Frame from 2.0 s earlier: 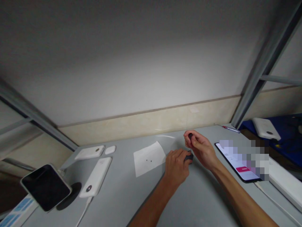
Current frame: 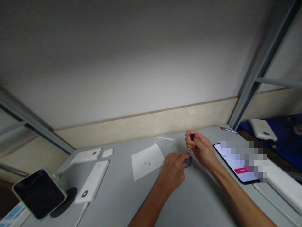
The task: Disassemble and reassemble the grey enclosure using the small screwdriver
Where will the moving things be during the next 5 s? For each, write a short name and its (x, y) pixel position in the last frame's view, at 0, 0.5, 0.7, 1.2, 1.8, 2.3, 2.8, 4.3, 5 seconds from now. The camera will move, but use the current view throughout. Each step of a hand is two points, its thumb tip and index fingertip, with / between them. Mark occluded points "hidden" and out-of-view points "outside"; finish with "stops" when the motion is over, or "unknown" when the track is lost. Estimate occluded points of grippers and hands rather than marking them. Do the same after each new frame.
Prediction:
right hand: (193, 133)/(185, 136) (191, 137)/(187, 141) (194, 133)/(186, 137) (193, 136)/(187, 140) (191, 138)/(187, 144) (191, 138)/(188, 143) (191, 138)/(186, 144) (195, 133)/(190, 141) (197, 130)/(194, 138)

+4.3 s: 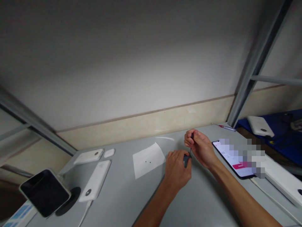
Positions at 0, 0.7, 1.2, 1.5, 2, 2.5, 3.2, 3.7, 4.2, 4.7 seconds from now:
grey enclosure: (186, 160) (186, 160) (181, 162) (181, 162) (181, 162) (179, 161) (173, 149) (180, 155) (185, 157) (184, 161)
small screwdriver: (192, 144) (191, 146) (196, 142) (195, 144) (196, 143) (194, 147) (195, 155) (197, 155) (195, 140) (188, 146)
left hand: (188, 160)/(190, 157) (188, 159)/(189, 157) (177, 151)/(179, 152) (146, 156)/(147, 156) (149, 154)/(151, 156) (176, 161)/(175, 153) (175, 153)/(171, 145) (179, 159)/(177, 153) (182, 160)/(178, 156) (187, 164)/(182, 160)
right hand: (193, 131)/(189, 138) (195, 128)/(192, 135) (202, 125)/(205, 126) (200, 127)/(203, 128) (200, 127)/(203, 128) (189, 133)/(187, 134) (178, 145)/(176, 142) (181, 145)/(186, 153) (198, 127)/(191, 125) (187, 134)/(184, 135)

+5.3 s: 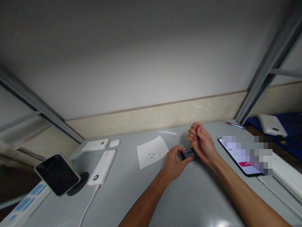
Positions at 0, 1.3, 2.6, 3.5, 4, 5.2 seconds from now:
grey enclosure: (189, 154) (189, 155) (188, 156) (188, 156) (190, 157) (180, 146)
small screwdriver: (195, 139) (185, 143) (184, 143) (184, 140) (206, 129) (192, 140)
left hand: (191, 158)/(186, 154) (192, 159)/(186, 155) (193, 159)/(186, 157) (193, 160)/(186, 157) (190, 164)/(187, 151) (182, 150)/(179, 143)
right hand: (197, 126)/(194, 129) (187, 134)/(182, 138) (183, 129)/(182, 134) (185, 130)/(182, 134) (210, 120)/(206, 119) (184, 148)/(181, 139)

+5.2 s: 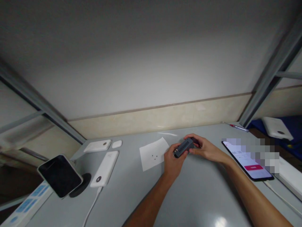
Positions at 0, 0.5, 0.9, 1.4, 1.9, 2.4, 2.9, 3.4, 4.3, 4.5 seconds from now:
grey enclosure: (184, 148) (186, 149) (186, 150) (194, 164) (191, 165) (188, 167) (189, 168) stops
small screwdriver: (196, 143) (198, 142) (200, 144) (204, 148) (202, 136) (201, 137) (199, 143) (199, 148) (198, 148) (197, 149)
left hand: (186, 152)/(182, 145) (188, 153)/(183, 147) (186, 152)/(180, 148) (191, 157)/(185, 142) (190, 160)/(189, 149) (190, 161)/(196, 152) (193, 158)/(197, 153) (195, 159)/(197, 154) stops
right hand: (188, 150)/(185, 141) (190, 153)/(191, 147) (191, 153)/(195, 146) (194, 147)/(191, 146) (206, 125)/(198, 122) (204, 128)/(198, 131) (202, 139)/(195, 138) (199, 144)/(210, 146) (198, 143)/(202, 145) (204, 144)/(199, 149)

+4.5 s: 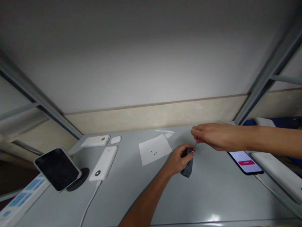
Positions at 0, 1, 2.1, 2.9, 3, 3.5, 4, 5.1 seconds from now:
grey enclosure: (188, 163) (187, 163) (186, 165) (187, 167) (186, 167) (189, 171) (188, 170) (188, 165)
small screwdriver: (196, 144) (198, 144) (200, 134) (184, 132) (184, 132) (185, 132) (190, 130) (191, 129)
left hand: (194, 154)/(195, 150) (194, 154)/(194, 150) (188, 152)/(190, 151) (184, 151)/(187, 152) (183, 152)/(188, 152) (185, 154)/(188, 156) (184, 156)/(187, 157) (183, 146)/(183, 151)
right hand: (203, 139)/(199, 143) (202, 140)/(194, 139) (199, 133)/(196, 127) (186, 132)/(187, 128) (186, 132)/(188, 128) (187, 131)/(188, 128) (191, 129)/(192, 127) (192, 127)/(193, 126)

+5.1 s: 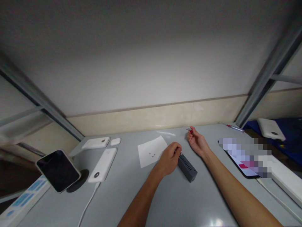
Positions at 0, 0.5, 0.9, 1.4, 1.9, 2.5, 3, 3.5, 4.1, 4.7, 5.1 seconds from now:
grey enclosure: (187, 168) (184, 164) (184, 164) (184, 164) (190, 159) (182, 151) (188, 149) (189, 145) (188, 146) (188, 152) (190, 152)
small screwdriver: (190, 131) (192, 130) (191, 130) (194, 130) (195, 131) (202, 138) (201, 142) (203, 144) (196, 145) stops
tiny black screw: (181, 153) (160, 142) (151, 148) (152, 149) stops
left hand: (181, 149)/(182, 153) (163, 140)/(165, 143) (149, 148)/(152, 150) (159, 143)/(161, 145) (194, 159)/(191, 153) (184, 149)/(178, 145) (182, 150)/(177, 142) (183, 150)/(176, 142) (185, 150)/(179, 143) (183, 162)/(187, 144) (186, 165)/(188, 144)
right hand: (191, 129)/(192, 128) (193, 128)/(194, 128) (193, 128)/(194, 128) (195, 128)/(196, 129) (194, 128)/(194, 128) (195, 142)/(195, 133) (194, 145)/(194, 137) (195, 144)/(196, 137) (186, 155)/(193, 136) (192, 162)/(187, 141) (199, 159)/(191, 140)

